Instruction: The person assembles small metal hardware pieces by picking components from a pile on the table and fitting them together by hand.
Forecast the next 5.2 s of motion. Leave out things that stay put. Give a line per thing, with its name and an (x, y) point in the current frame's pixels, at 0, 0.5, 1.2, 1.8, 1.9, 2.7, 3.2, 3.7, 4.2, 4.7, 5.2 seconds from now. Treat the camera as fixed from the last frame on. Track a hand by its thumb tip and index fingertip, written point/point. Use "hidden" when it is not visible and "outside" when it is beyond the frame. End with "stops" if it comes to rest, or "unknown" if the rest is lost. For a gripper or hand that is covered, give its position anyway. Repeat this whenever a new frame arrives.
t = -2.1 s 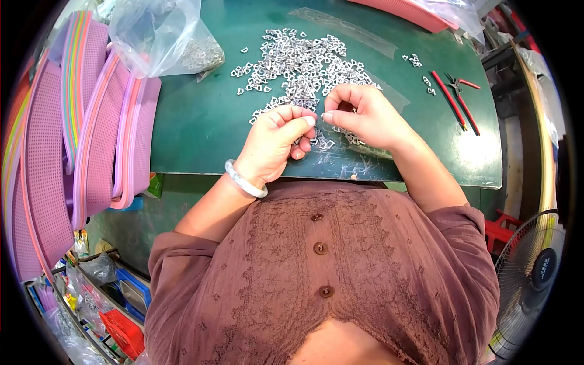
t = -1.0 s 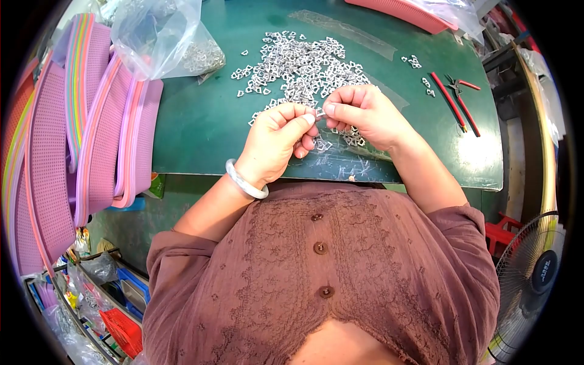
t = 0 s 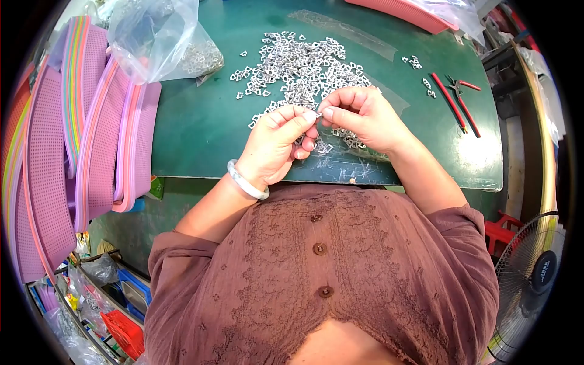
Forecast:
handful of silver metal D-rings: (299, 140) (286, 131) (126, 33) hidden hidden hidden hidden hidden hidden hidden hidden
left hand: (309, 113)/(313, 119) (293, 109)/(301, 113) (122, 19)/(140, 7) (158, 15)/(162, 2) (178, 37)/(182, 22) (294, 113)/(296, 106) (307, 112)/(307, 106) (308, 109)/(310, 106) (312, 110)/(312, 106) (308, 100)/(310, 104) (306, 99)/(313, 103)
right hand: (326, 113)/(321, 114) (328, 93)/(327, 95) (311, 48)/(310, 44) (334, 108)/(327, 104) (336, 105)/(332, 99) (321, 107)/(322, 103) (321, 100)/(320, 101) (323, 100)/(322, 101) (325, 90)/(322, 92) (325, 95)/(319, 97) (324, 97)/(319, 100)

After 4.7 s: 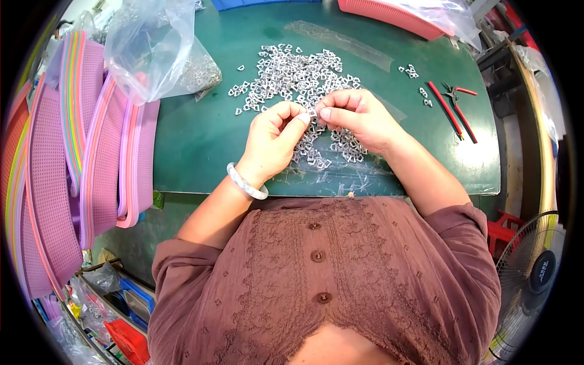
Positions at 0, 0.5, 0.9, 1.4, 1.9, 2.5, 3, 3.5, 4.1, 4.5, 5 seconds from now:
small silver metal D-ring: hidden hidden hidden hidden hidden (310, 120) (313, 120) (311, 123) (289, 124) hidden hidden
left hand: (306, 117)/(308, 121) (304, 117)/(311, 121) (301, 118)/(309, 122) (301, 118)/(304, 121) (289, 118)/(295, 114) (304, 121)/(306, 124) unknown
right hand: (323, 113)/(316, 115) (321, 115)/(317, 117) (321, 118)/(316, 116) (320, 120)/(315, 116) (327, 129)/(322, 119) (321, 118)/(316, 116) (319, 118)/(319, 125) (320, 120)/(314, 118) (323, 124)/(320, 117) (319, 122)/(319, 115) (319, 112)/(317, 115)

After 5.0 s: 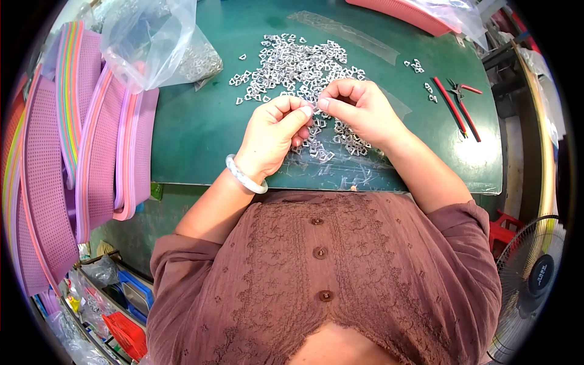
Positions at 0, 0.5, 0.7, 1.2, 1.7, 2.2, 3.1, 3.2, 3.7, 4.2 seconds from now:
small silver metal D-ring: (315, 107) (316, 110) (317, 110) (316, 108) (313, 109) (291, 117) hidden hidden hidden hidden
left hand: (309, 109)/(311, 112) (309, 109)/(313, 113) (306, 108)/(311, 112) (306, 108)/(315, 119) (304, 107)/(311, 108) (288, 105)/(299, 104) (311, 111)/(314, 113) (311, 110)/(314, 113) (309, 109)/(313, 115) (305, 108)/(308, 108)

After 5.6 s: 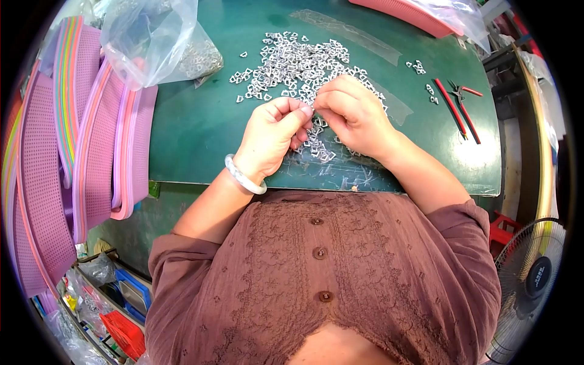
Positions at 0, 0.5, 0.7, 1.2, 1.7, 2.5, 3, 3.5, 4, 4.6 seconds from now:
small silver metal D-ring: (312, 109) (314, 107) (316, 106) (315, 107) (315, 107) (294, 110) hidden hidden hidden hidden
left hand: (307, 108)/(310, 113) (308, 109)/(311, 113) (306, 107)/(312, 112) (306, 107)/(311, 114) (306, 107)/(311, 112) (288, 104)/(295, 103) (300, 109)/(307, 111) (308, 108)/(312, 111) stops
right hand: (323, 110)/(322, 106) (323, 107)/(323, 108) (325, 106)/(323, 110) (323, 108)/(322, 111) (324, 108)/(321, 111) (334, 107)/(331, 102) (331, 111)/(332, 108) (322, 111)/(321, 101) stops

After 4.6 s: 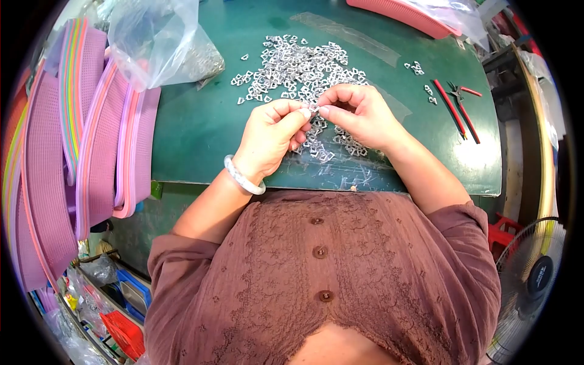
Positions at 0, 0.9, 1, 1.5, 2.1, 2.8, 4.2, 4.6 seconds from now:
small silver metal D-ring: (314, 109) (436, 104) stops
left hand: (306, 111)/(310, 113) (290, 112)/(300, 104) (289, 111)/(299, 104) (290, 113)/(299, 111) (304, 111)/(312, 117) (303, 109)/(307, 111) (304, 108)/(308, 113) (298, 107)/(306, 113)
right hand: (323, 112)/(320, 110) (441, 94)/(440, 91) (428, 89)/(426, 85) (328, 105)/(322, 97) (323, 106)/(322, 103) (322, 108)/(319, 107) (320, 109)/(319, 111) (321, 108)/(319, 103)

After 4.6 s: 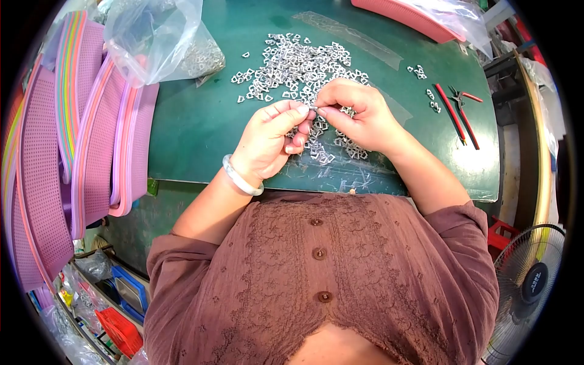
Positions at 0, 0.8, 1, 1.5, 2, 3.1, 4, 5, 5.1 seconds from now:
small silver metal D-ring: (313, 108) (314, 111) (314, 112) (291, 110) hidden hidden hidden hidden hidden
small silver metal D-ring: hidden hidden hidden hidden hidden (314, 110) (315, 108) (293, 108) (290, 110)
left hand: (301, 108)/(309, 114) (303, 110)/(309, 112) (303, 110)/(308, 113) (284, 105)/(292, 102) (295, 110)/(302, 110) (309, 111)/(313, 116) (303, 109)/(306, 115) (284, 106)/(287, 108) (281, 106)/(284, 107)
right hand: (324, 110)/(322, 105) (321, 115)/(320, 108) (322, 115)/(320, 107) (329, 118)/(324, 113) (327, 114)/(327, 111) (321, 109)/(320, 114) (323, 105)/(318, 111) (331, 121)/(328, 113) (332, 126)/(331, 118)

